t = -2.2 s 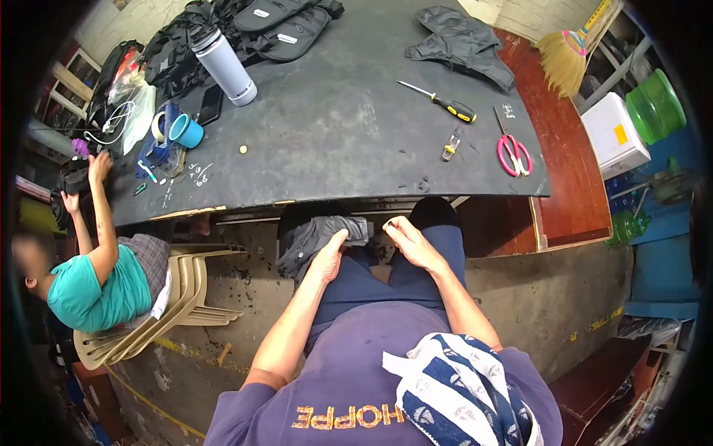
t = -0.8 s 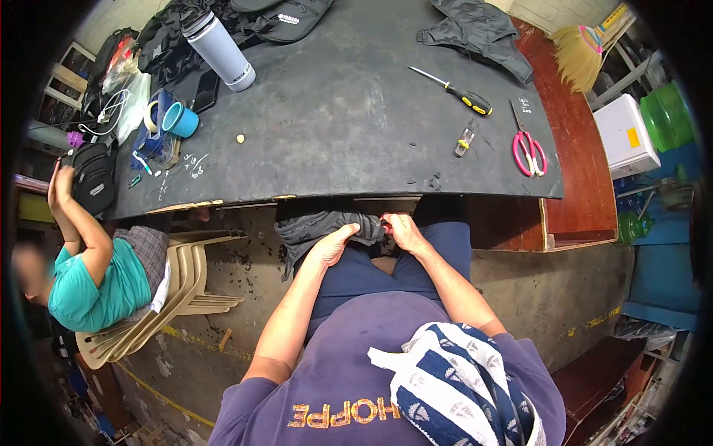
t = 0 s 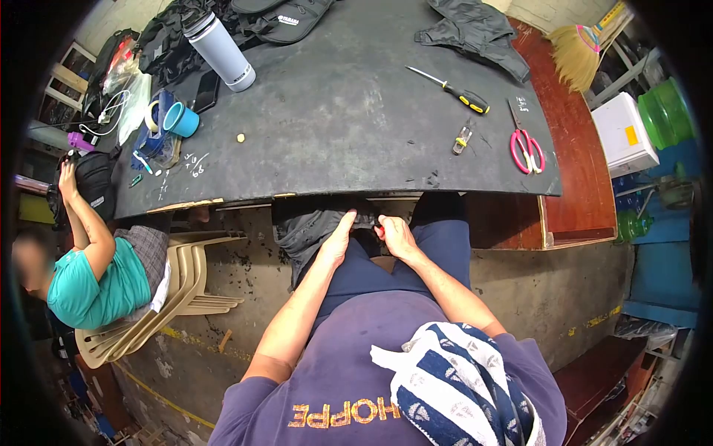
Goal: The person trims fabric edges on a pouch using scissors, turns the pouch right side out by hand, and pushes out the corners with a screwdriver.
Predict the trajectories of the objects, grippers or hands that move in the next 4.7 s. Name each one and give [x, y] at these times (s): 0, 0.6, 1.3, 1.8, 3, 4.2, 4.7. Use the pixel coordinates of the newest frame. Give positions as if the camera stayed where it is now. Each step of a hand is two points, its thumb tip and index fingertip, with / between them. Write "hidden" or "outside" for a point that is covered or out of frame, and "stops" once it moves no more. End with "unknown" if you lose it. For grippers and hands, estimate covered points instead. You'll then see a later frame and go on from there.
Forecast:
black fabric pouch: [311, 230] [311, 230] [312, 230] [311, 230] [311, 230] [300, 128] [306, 140]
red lighter: [380, 233] [384, 227] [384, 233] [382, 234] [393, 220] [487, 122] [493, 124]
small yellow-handled thread snips: [462, 138] [462, 138] [462, 138] [462, 138] [462, 138] [462, 138] [432, 126]
left hand: [351, 211]/[359, 208] [355, 215]/[364, 213] [351, 213]/[360, 215] [351, 213]/[358, 214] [351, 215]/[359, 215] [362, 145]/[356, 182] [351, 179]/[341, 216]
right hand: [380, 216]/[381, 235] [387, 214]/[387, 229] [388, 221]/[387, 235] [386, 223]/[386, 237] [385, 218]/[384, 219] [478, 133]/[488, 126] [444, 132]/[444, 126]

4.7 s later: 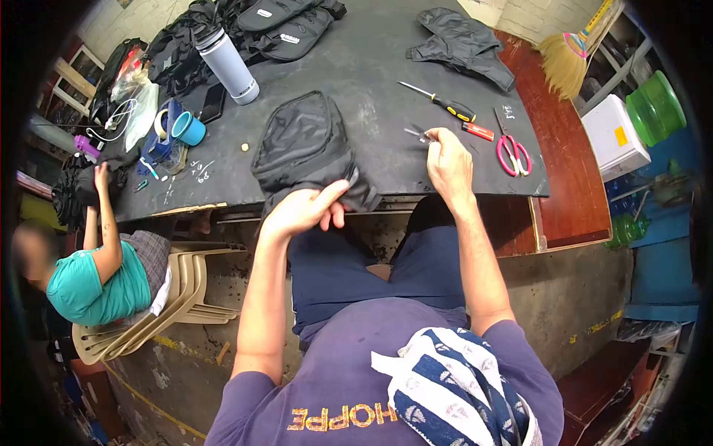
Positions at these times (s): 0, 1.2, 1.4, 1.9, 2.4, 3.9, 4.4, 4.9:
black fabric pouch: [305, 147] [320, 146] stops
small yellow-handled thread snips: [421, 135] [422, 186] [426, 187] [421, 194] [423, 191] [392, 195] [446, 177] [439, 195]
left hand: [346, 182]/[337, 218] [388, 186]/[385, 186] [395, 186]/[390, 184] [399, 181]/[395, 183] [394, 175]/[390, 178] [293, 216]/[294, 228] [318, 225]/[314, 235] [389, 184]/[386, 179]
right hand: [432, 139]/[432, 133] [416, 189]/[430, 182] [419, 189]/[432, 183] [415, 195]/[430, 186] [418, 193]/[430, 187] [385, 191]/[392, 181] [431, 176]/[430, 183] [427, 188]/[432, 193]

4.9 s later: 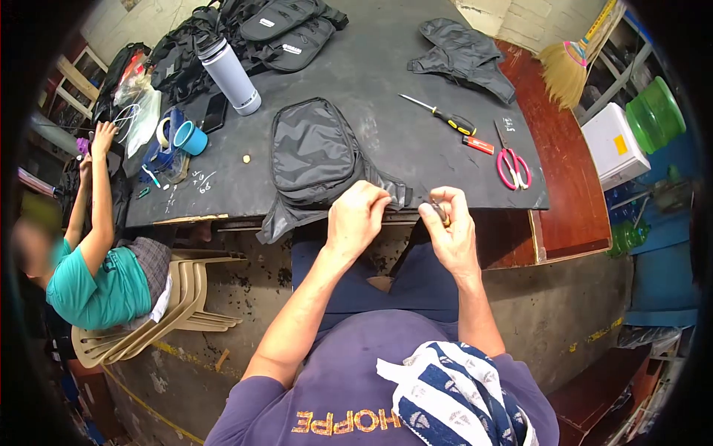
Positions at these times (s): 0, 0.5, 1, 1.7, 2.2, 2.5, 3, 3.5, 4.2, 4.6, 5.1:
black fabric pouch: [319, 158] [319, 158] [315, 160] [312, 168] [332, 183] [330, 180] [320, 148] [313, 154] [308, 167] [302, 194] [254, 103]
small yellow-handled thread snips: [439, 211] [406, 216] [389, 214] [382, 206] [413, 210] [431, 213] [466, 213] hidden hidden [353, 272] [389, 248]
left hand: [390, 199]/[386, 194] [380, 197]/[378, 201] [254, 217]/[254, 237] [294, 237]/[303, 230] [354, 255]/[354, 249] [301, 206]/[297, 195] [297, 149]/[298, 156] [296, 175]/[298, 177] [252, 173]/[237, 155] [262, 181]/[256, 175] [246, 166]/[230, 142]
right hand: [426, 204]/[432, 209] [395, 216]/[408, 209] [382, 221]/[397, 206] [369, 216]/[382, 217] [384, 218]/[395, 217] [405, 216]/[419, 219] [440, 204]/[448, 217] [362, 215]/[364, 211] [347, 242]/[347, 237] [341, 276]/[338, 267] [372, 234]/[377, 245]

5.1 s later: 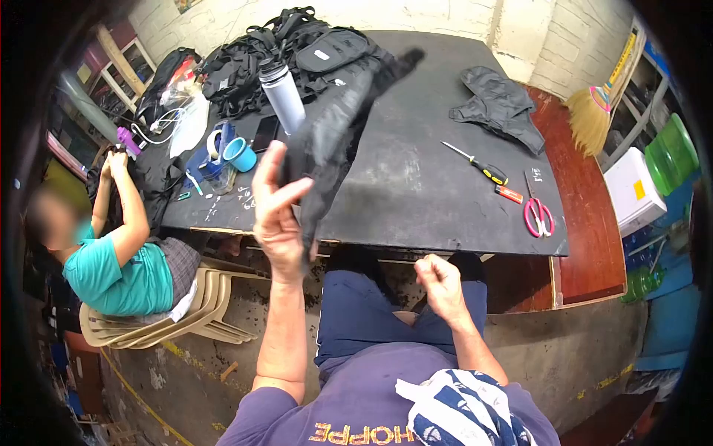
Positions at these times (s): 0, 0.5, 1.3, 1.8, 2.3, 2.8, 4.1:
black fabric pouch: [331, 139] [372, 210] [387, 236] [382, 242] [329, 226] [357, 256] [383, 278]
small yellow-handled thread snips: [424, 283] [456, 264] [438, 280] [449, 273] [461, 265] [474, 226] [458, 210]
left hand: [316, 194]/[308, 171] [349, 255]/[360, 244] [406, 271]/[390, 275] [323, 246]/[314, 258] [277, 252]/[277, 261] [316, 265]/[320, 257] [346, 351]/[355, 318]
right hand: [411, 269]/[413, 279] [441, 256]/[435, 269] [411, 279]/[411, 275] [432, 274]/[440, 267] [444, 270]/[453, 248] [465, 232]/[478, 210] [451, 249]/[442, 223]

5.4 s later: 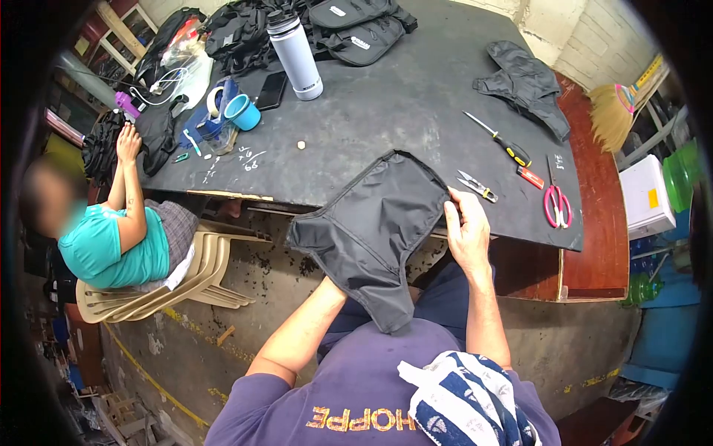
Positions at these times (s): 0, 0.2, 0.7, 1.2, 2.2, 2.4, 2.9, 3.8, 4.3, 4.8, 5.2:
black fabric pouch: [377, 229] [376, 230] [376, 228] [375, 153] [369, 159] [368, 161] [371, 161] [352, 185] [377, 203] [394, 202] [356, 193]
left hand: [394, 244]/[385, 206] [400, 246]/[390, 205] [414, 238]/[404, 199] [421, 167]/[415, 152] [413, 159]/[399, 143] [414, 159]/[399, 143] [413, 145]/[392, 121] [391, 211]/[369, 162] [414, 232]/[400, 184] [345, 263]/[351, 259] [421, 180]/[403, 175]
right hand: [449, 206]/[451, 192] [451, 204]/[452, 192] [447, 212]/[452, 193] [394, 259]/[414, 238] outside outside [516, 352]/[513, 327] [485, 230]/[482, 227] [459, 192]/[453, 197] [460, 173]/[451, 175] [427, 181]/[418, 179]

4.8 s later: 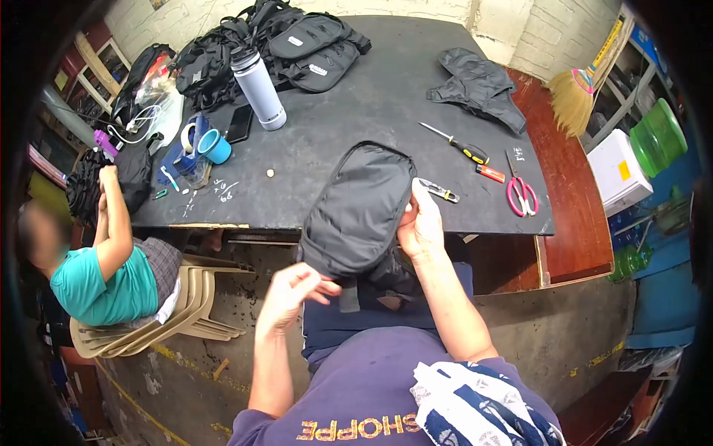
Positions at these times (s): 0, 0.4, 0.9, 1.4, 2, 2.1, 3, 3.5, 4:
black fabric pouch: [356, 214] [321, 210] [328, 211] [335, 212] stops
small yellow-handled thread snips: [440, 191] [440, 191] [440, 191] [435, 189] [396, 165] [398, 165] [406, 170] [411, 173] [396, 160]
left hand: [318, 275]/[323, 271] [378, 190]/[362, 188] [380, 195]/[374, 191] [374, 185]/[375, 187] [373, 182]/[371, 186] [368, 181]/[365, 186] [365, 186]/[358, 192] [370, 186]/[362, 190] [384, 186]/[376, 176]
right hand: [414, 179]/[406, 182] [387, 191]/[378, 190] [392, 171]/[391, 175] [438, 187]/[443, 180] [389, 174]/[397, 172] [386, 174]/[391, 172] [397, 185]/[402, 178] [398, 175]/[405, 170] [386, 172]/[393, 183]

